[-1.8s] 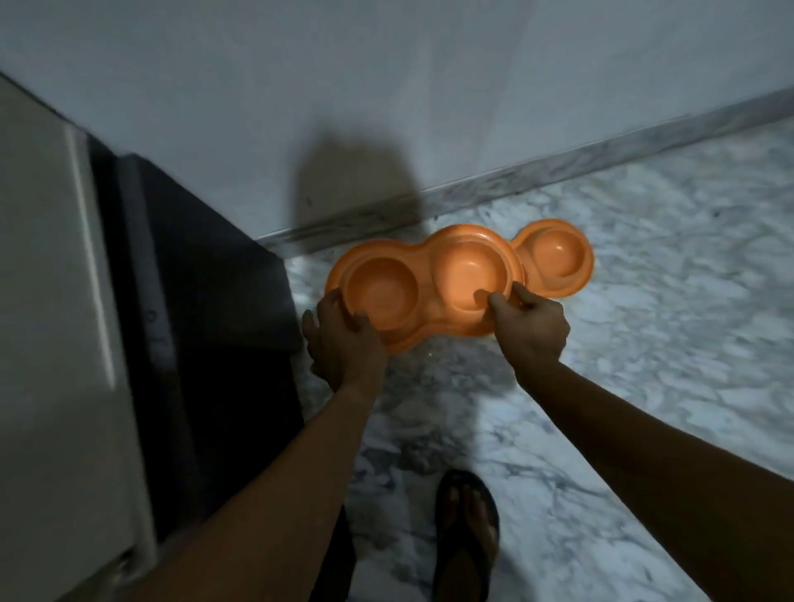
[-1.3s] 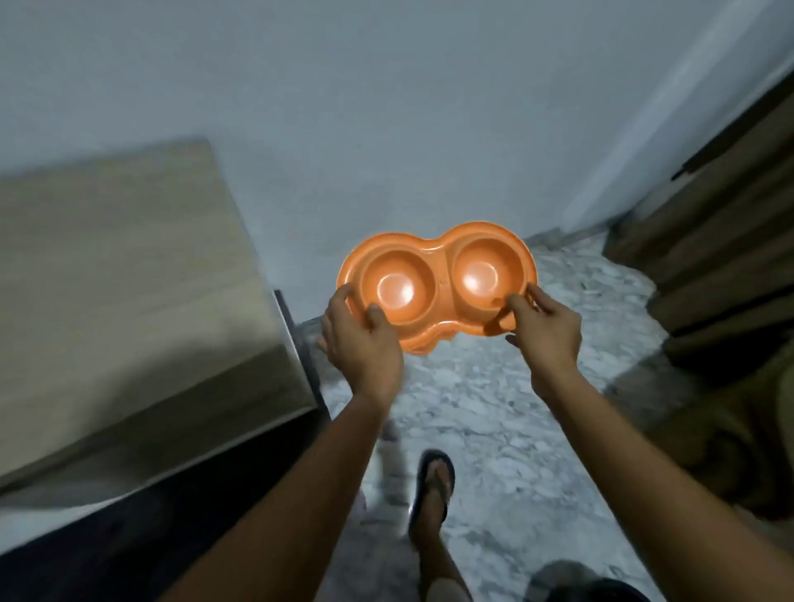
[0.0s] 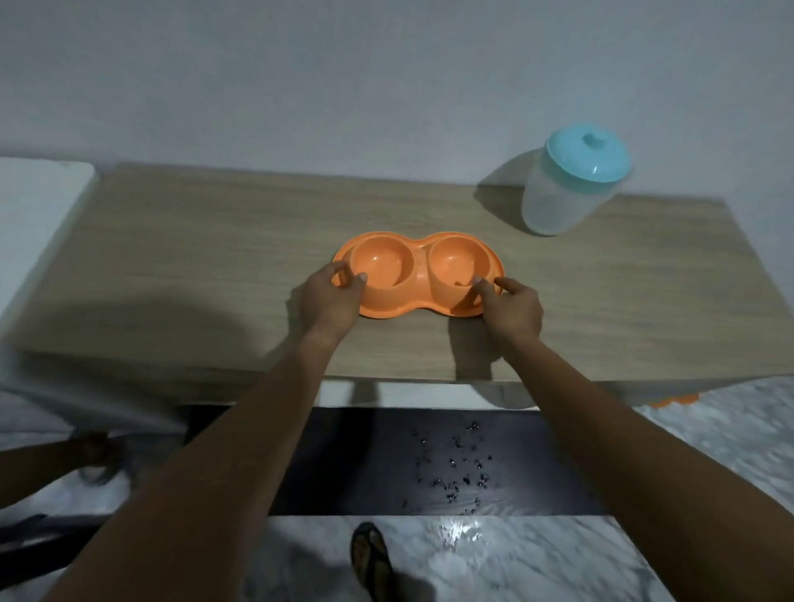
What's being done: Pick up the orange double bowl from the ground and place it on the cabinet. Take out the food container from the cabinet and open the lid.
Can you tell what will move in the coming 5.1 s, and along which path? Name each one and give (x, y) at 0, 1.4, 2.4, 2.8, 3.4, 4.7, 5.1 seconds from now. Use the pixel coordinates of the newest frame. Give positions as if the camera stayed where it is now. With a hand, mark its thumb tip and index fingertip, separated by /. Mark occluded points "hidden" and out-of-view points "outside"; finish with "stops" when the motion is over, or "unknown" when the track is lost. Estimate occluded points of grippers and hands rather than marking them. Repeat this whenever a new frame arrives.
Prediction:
clear plastic food container: hidden (351, 360) (299, 408) (250, 297) (265, 280) (266, 220) (266, 220)
clear lid with blue rim: hidden (351, 336) (302, 369) (263, 278) (280, 263) (262, 255) (253, 307)
left hand: (362, 270)/(344, 259) (321, 366)/(318, 363) (239, 390)/(243, 389) (210, 277)/(214, 277) (230, 250)/(224, 228) (219, 232)/(222, 224) (222, 333)/(225, 321)
right hand: (481, 272)/(497, 277) (369, 352)/(363, 367) (352, 380)/(351, 394) (293, 273)/(297, 285) (268, 279)/(295, 296) (282, 274)/(283, 277) (283, 312)/(294, 301)

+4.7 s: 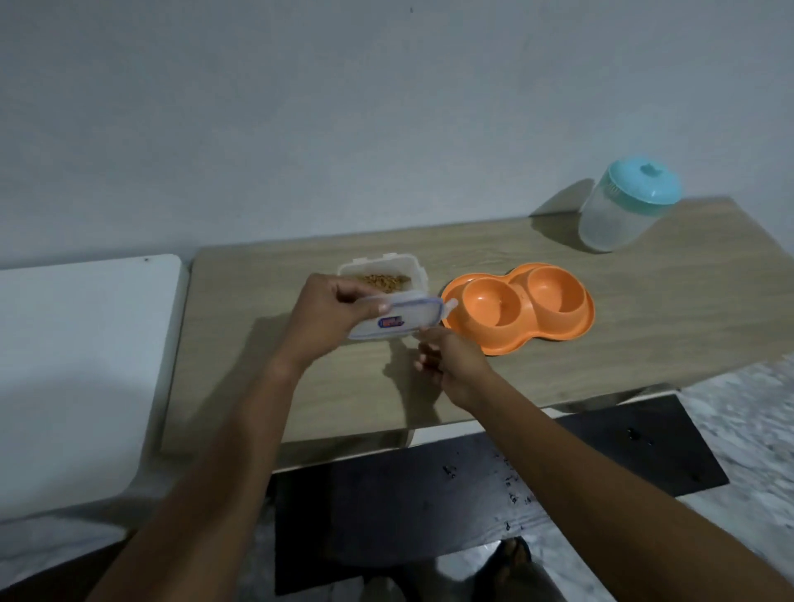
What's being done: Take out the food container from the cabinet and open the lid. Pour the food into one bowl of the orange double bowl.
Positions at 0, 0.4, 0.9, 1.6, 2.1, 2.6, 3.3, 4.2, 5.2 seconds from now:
clear plastic food container: (383, 278) (383, 278) (379, 291) (521, 257) (555, 256) (551, 255) (548, 259) (492, 234) (468, 241)
clear lid with blue rim: (393, 318) (385, 368) stops
left hand: (387, 307)/(384, 300) (395, 401)/(389, 388) (347, 305)/(349, 309) (484, 294)/(482, 297) (526, 351)/(469, 307) (513, 354)/(463, 301) (511, 354)/(461, 302) (524, 332)/(471, 297) (521, 331)/(469, 301)
right hand: (419, 333)/(418, 335) (421, 368)/(425, 355) (427, 336)/(438, 325) (557, 264)/(552, 250) (571, 266)/(588, 219) (563, 274)/(580, 216) (561, 272)/(578, 220) (519, 221)/(514, 231) (491, 235)/(494, 243)

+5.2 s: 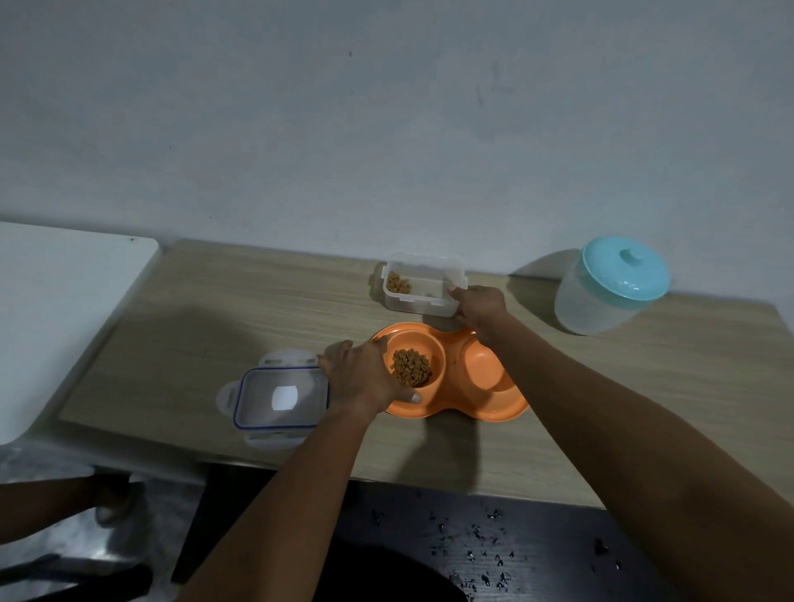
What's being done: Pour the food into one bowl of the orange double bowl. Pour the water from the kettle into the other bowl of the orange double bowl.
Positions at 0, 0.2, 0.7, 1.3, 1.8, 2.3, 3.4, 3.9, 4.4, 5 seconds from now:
plastic pitcher with blue lid: (609, 285) (609, 285) (609, 285) (606, 288) (668, 319) (676, 393) (645, 362) (651, 360) (662, 369) (651, 359)
left hand: (424, 397)/(390, 351) (424, 397)/(390, 354) (466, 411)/(427, 355) (515, 408)/(467, 350) (504, 414)/(455, 341) (522, 402)/(458, 331) (512, 409)/(462, 346) stops
right hand: (446, 286)/(457, 295) (448, 286)/(461, 291) (606, 300)/(601, 295) (659, 271)/(660, 284) (712, 300)/(702, 330) (673, 350)/(717, 388) (620, 342)/(654, 308) (628, 339)/(663, 308) (636, 348)/(693, 347) (678, 338)/(725, 365)

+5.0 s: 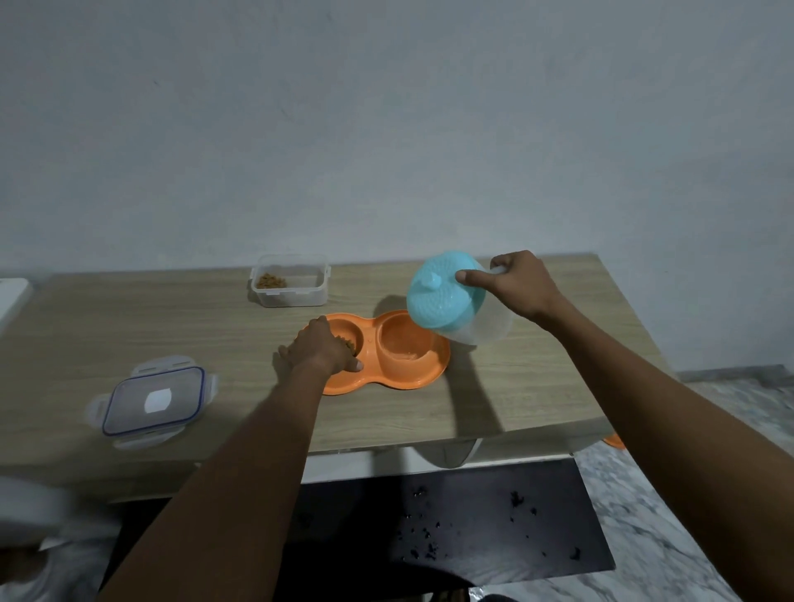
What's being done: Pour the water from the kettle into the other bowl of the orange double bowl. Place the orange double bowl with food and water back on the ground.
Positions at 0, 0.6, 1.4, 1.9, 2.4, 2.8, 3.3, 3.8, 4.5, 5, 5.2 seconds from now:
orange double pet bowl: (372, 350) (372, 350) (372, 350) (373, 350) (438, 354) (668, 368) outside (770, 365) (575, 424) (589, 424) (589, 424)
plastic pitcher with blue lid: (458, 300) (418, 252) (403, 250) stops
left hand: (364, 368)/(323, 324) (365, 367)/(322, 318) (367, 367)/(319, 318) (318, 346)/(309, 349) (373, 344)/(362, 335) (596, 359)/(564, 345) (789, 337)/(749, 324) (704, 368)/(691, 364) (548, 432)/(541, 425) (572, 425)/(559, 416) (607, 421)/(593, 413)
right hand: (458, 276)/(496, 290) (441, 228)/(452, 250) (440, 310)/(447, 321) (442, 342)/(439, 349) (511, 346)/(514, 347) (742, 354)/(725, 354) outside outside (591, 425)/(589, 426) (602, 422)/(603, 422) (628, 418)/(630, 418)

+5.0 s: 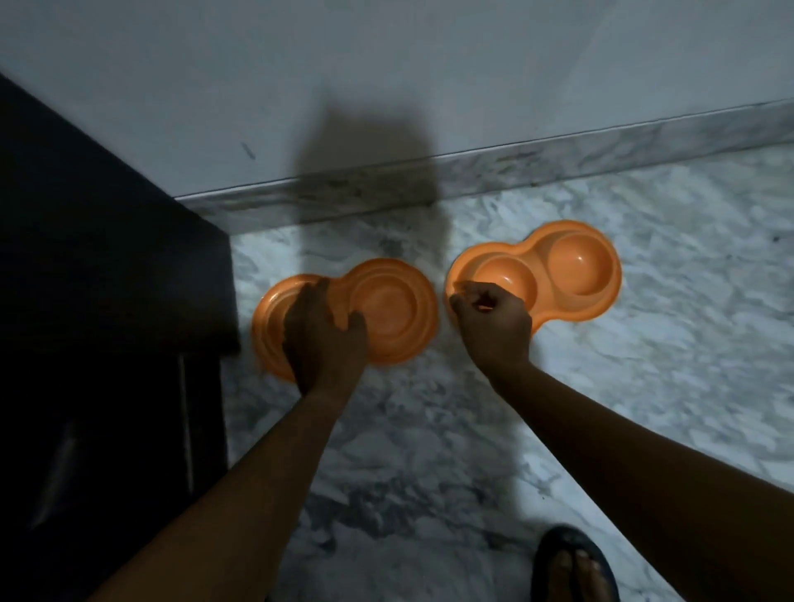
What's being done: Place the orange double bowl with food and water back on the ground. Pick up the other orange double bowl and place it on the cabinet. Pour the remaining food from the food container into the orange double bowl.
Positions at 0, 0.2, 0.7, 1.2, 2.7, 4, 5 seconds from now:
orange double pet bowl: (537, 274) (537, 274) (546, 284) (789, 176) hidden hidden hidden
left hand: (356, 313)/(330, 288) (465, 290)/(435, 266) (481, 300)/(471, 279) (621, 164)/(560, 77) unknown
right hand: (453, 295)/(462, 291) (535, 275)/(547, 271) (604, 286)/(608, 301) outside unknown

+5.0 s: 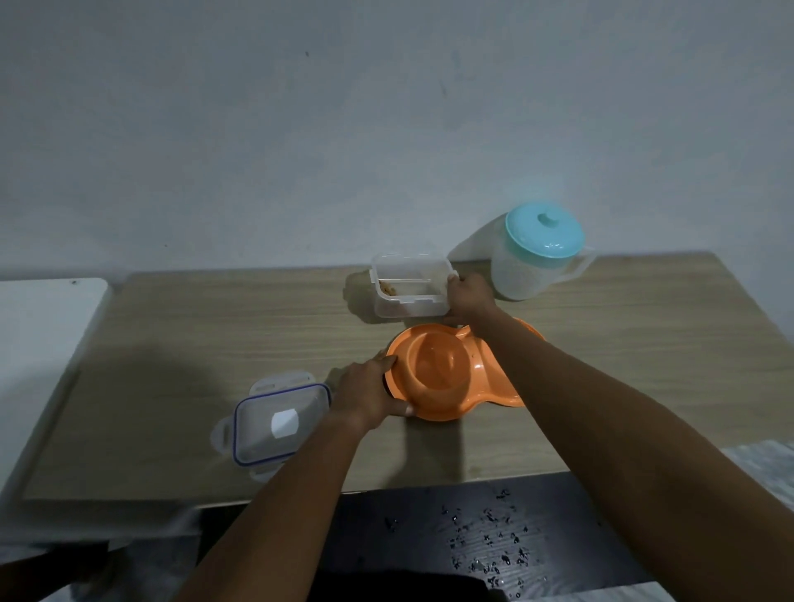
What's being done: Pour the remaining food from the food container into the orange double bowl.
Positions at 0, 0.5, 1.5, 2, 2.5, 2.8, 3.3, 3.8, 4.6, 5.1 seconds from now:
clear plastic food container: (411, 284) (456, 303) (500, 311) (489, 321) (488, 325) (488, 327) (486, 327) (486, 325) (492, 323) (491, 321)
left hand: (417, 410)/(394, 352) (420, 415)/(401, 359) (432, 424)/(405, 351) (431, 425)/(407, 350) (432, 427)/(407, 351) (431, 425)/(408, 354) stops
right hand: (452, 274)/(451, 291) (495, 299)/(490, 300) (530, 323)/(540, 285) (505, 339)/(526, 286) (505, 344)/(523, 292) (504, 348)/(523, 295) (503, 349)/(520, 294) (503, 348)/(520, 292) (511, 346)/(526, 293) (511, 342)/(526, 292)

